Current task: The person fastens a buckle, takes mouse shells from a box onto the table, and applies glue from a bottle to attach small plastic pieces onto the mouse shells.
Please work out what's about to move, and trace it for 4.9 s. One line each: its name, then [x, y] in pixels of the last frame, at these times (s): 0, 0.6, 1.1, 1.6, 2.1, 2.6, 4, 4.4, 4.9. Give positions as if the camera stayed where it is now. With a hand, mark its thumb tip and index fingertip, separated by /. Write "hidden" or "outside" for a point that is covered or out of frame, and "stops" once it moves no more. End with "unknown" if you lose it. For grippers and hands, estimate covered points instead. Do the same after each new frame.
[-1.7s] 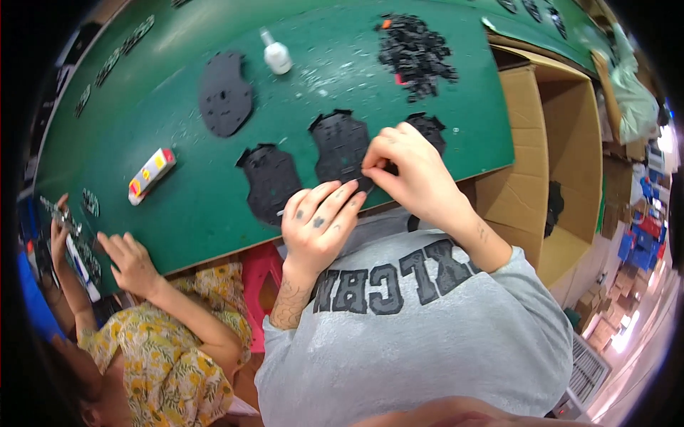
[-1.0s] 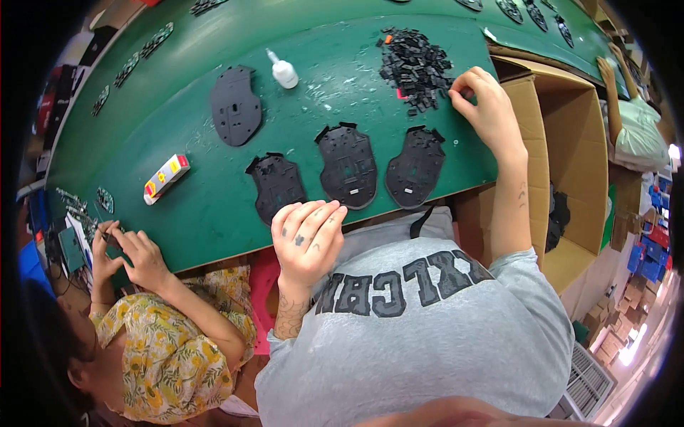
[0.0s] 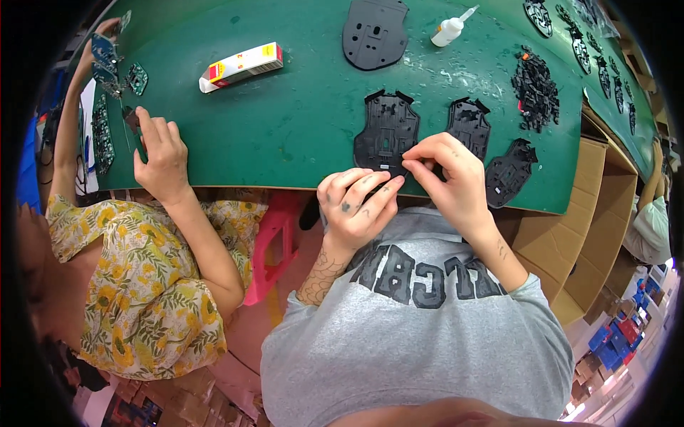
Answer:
small white glue bottle: [448, 31] [448, 31] [448, 31] [448, 31] [479, 34] [542, 208] [511, 180] [474, 173] [461, 163]
left hand: [387, 192]/[399, 181] [384, 188]/[398, 180] [388, 176]/[401, 169] [389, 169]/[402, 160] [389, 169]/[400, 161] [450, 211]/[472, 207] [433, 201]/[455, 195] [396, 196]/[411, 187] [390, 193]/[408, 181]
right hand: [411, 163]/[412, 156] [408, 164]/[412, 158] [414, 155]/[419, 150] [424, 123]/[432, 115] [462, 51]/[470, 33] [535, 200]/[532, 197] [485, 170]/[497, 169] [447, 165]/[460, 160] [437, 154]/[450, 152]

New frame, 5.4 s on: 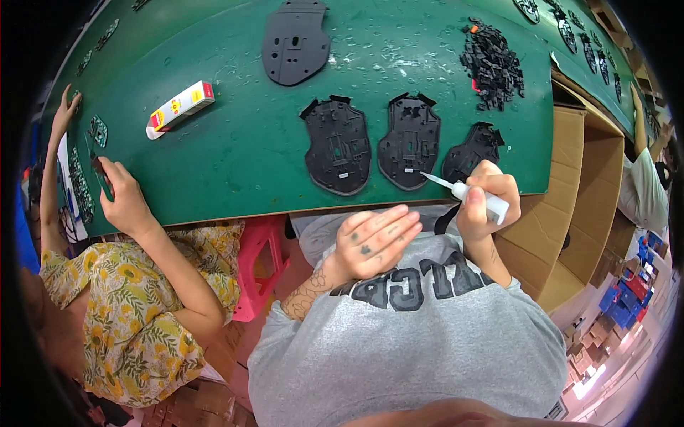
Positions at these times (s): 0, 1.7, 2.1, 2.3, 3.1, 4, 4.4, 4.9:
black mouse shell: [338, 145] [303, 188] [433, 185] [480, 176] outside [595, 18] stops
black mouse shell: [409, 142] [409, 142] [409, 142] [409, 142] [409, 142] [411, 170] [442, 165] [462, 174]
small white glue bottle: [482, 202] [388, 37] stops
left hand: [392, 232]/[411, 222] [270, 163]/[254, 135] [371, 145]/[344, 108] [402, 126]/[377, 88] [396, 122]/[382, 77] [383, 144]/[369, 114] [401, 150]/[383, 99] [420, 161]/[408, 124]
right hand: [467, 186]/[472, 183] [520, 62]/[520, 56] [530, 85]/[528, 79] [481, 134]/[487, 121] outside [509, 61]/[509, 58] [505, 127]/[497, 113] [451, 155]/[460, 141]

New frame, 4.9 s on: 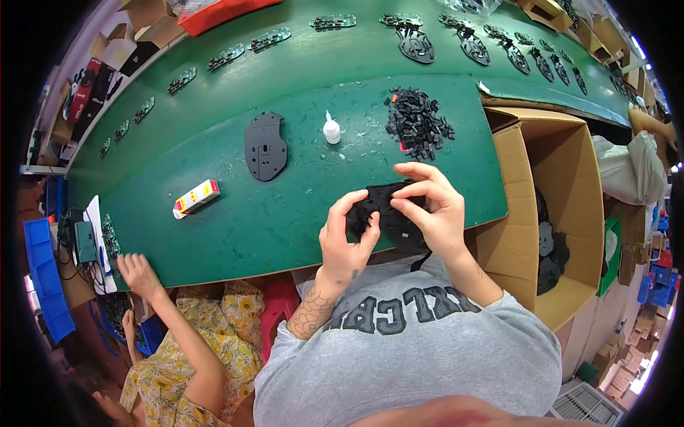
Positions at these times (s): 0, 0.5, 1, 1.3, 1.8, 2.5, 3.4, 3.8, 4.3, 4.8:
black mouse shell: [387, 211] [393, 214] [370, 47] stops
black mouse shell: [415, 241] [415, 241] [415, 241] [415, 241] [396, 223] [363, 205] [385, 205] [311, 61] stops
black mouse shell: [265, 146] [265, 146] [265, 146] [265, 146] [265, 146] [265, 146] [265, 146] [266, 142] [335, 199] [347, 196]
left hand: [374, 217]/[357, 191] [382, 214]/[362, 175] [404, 222]/[405, 184] [406, 214]/[404, 185] [379, 213]/[371, 182] [356, 199]/[333, 180] [356, 211]/[330, 174] [275, 169]/[259, 157] [345, 229]/[332, 244] [365, 240]/[368, 228]
right hand: [395, 205]/[397, 192] [399, 197]/[389, 184] [374, 38]/[386, 38] [372, 30]/[390, 35] [399, 89]/[397, 83] [389, 186]/[387, 177] [399, 178]/[394, 169] [315, 58]/[334, 55] [397, 109]/[394, 102] [397, 109]/[398, 107]

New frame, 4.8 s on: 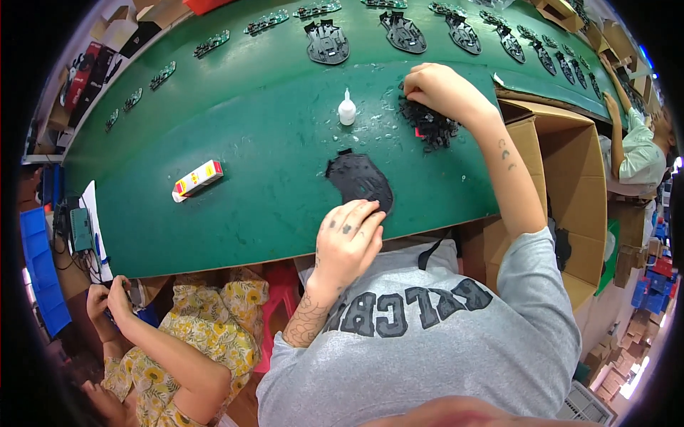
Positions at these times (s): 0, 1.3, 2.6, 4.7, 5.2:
black mouse shell: [360, 181] [374, 180] stops
small white glue bottle: [346, 111] [346, 111] [450, 201] [438, 199] [436, 195]
right hand: [412, 96]/[413, 94] [405, 198]/[402, 190] [436, 194]/[440, 194] [414, 200]/[428, 196] [413, 198]/[427, 195]

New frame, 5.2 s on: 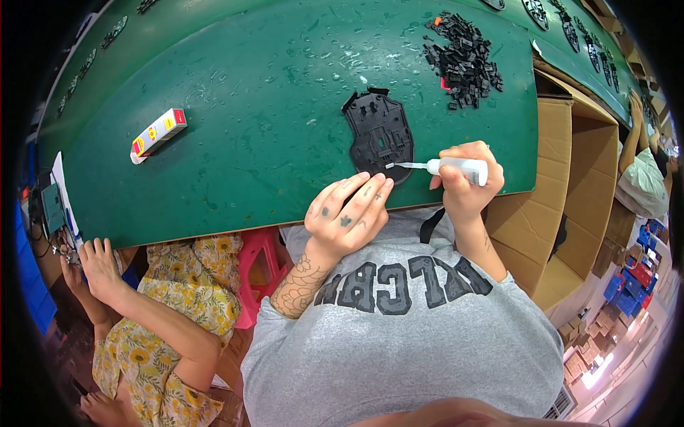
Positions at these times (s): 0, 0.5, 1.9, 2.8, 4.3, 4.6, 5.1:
black mouse shell: [379, 135] [379, 135] [365, 173] [418, 175] outside stops
small white glue bottle: [460, 169] [459, 168] [366, 73] stops
left hand: [371, 196]/[389, 182] [369, 197]/[389, 183] [338, 164]/[319, 125] [403, 168]/[396, 109] [413, 193]/[438, 182] [414, 200]/[438, 194] [412, 117]/[311, 20]
right hand: [428, 164]/[443, 160] [427, 162]/[442, 160] [439, 84]/[449, 84] [434, 174]/[423, 152] [516, 210]/[529, 210] [513, 229]/[529, 217] [524, 249]/[541, 230]

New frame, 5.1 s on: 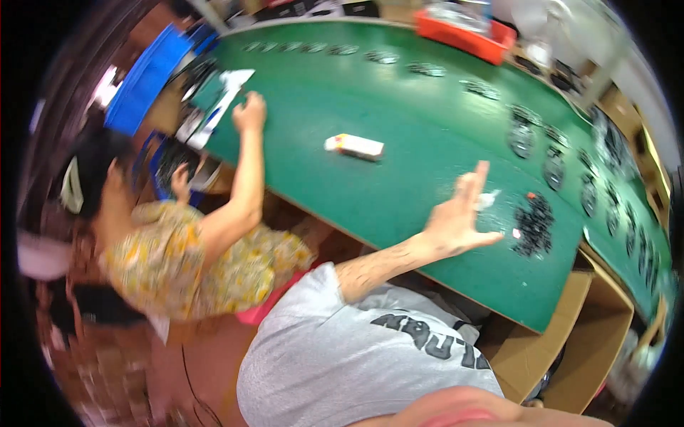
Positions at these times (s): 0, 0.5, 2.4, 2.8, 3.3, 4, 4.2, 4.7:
small white glue bottle: [485, 201] [428, 174] [309, 152] stops
white, red and yellow glue carton: [356, 146] [356, 146] [356, 146] [356, 146] [356, 146] [367, 159] [360, 159] [259, 70]
bunch of black mouse shells: hidden hidden [578, 414] [495, 212] [409, 163] [429, 194] stops
black mouse shell: hidden hidden hidden hidden hidden [493, 176] [483, 209] [482, 214]
left hand: [495, 239]/[479, 161] [440, 176]/[438, 168] [320, 201]/[313, 188] [432, 238]/[401, 175] [403, 187]/[381, 147] [368, 173]/[366, 155] [349, 174]/[347, 158] [256, 78]/[256, 73]
right hand: [508, 409]/[531, 399] [514, 393]/[521, 397] [585, 416]/[597, 410] [527, 232]/[539, 203] [429, 150]/[427, 134] [512, 194]/[515, 182] [501, 236]/[498, 223] [496, 249]/[491, 237]

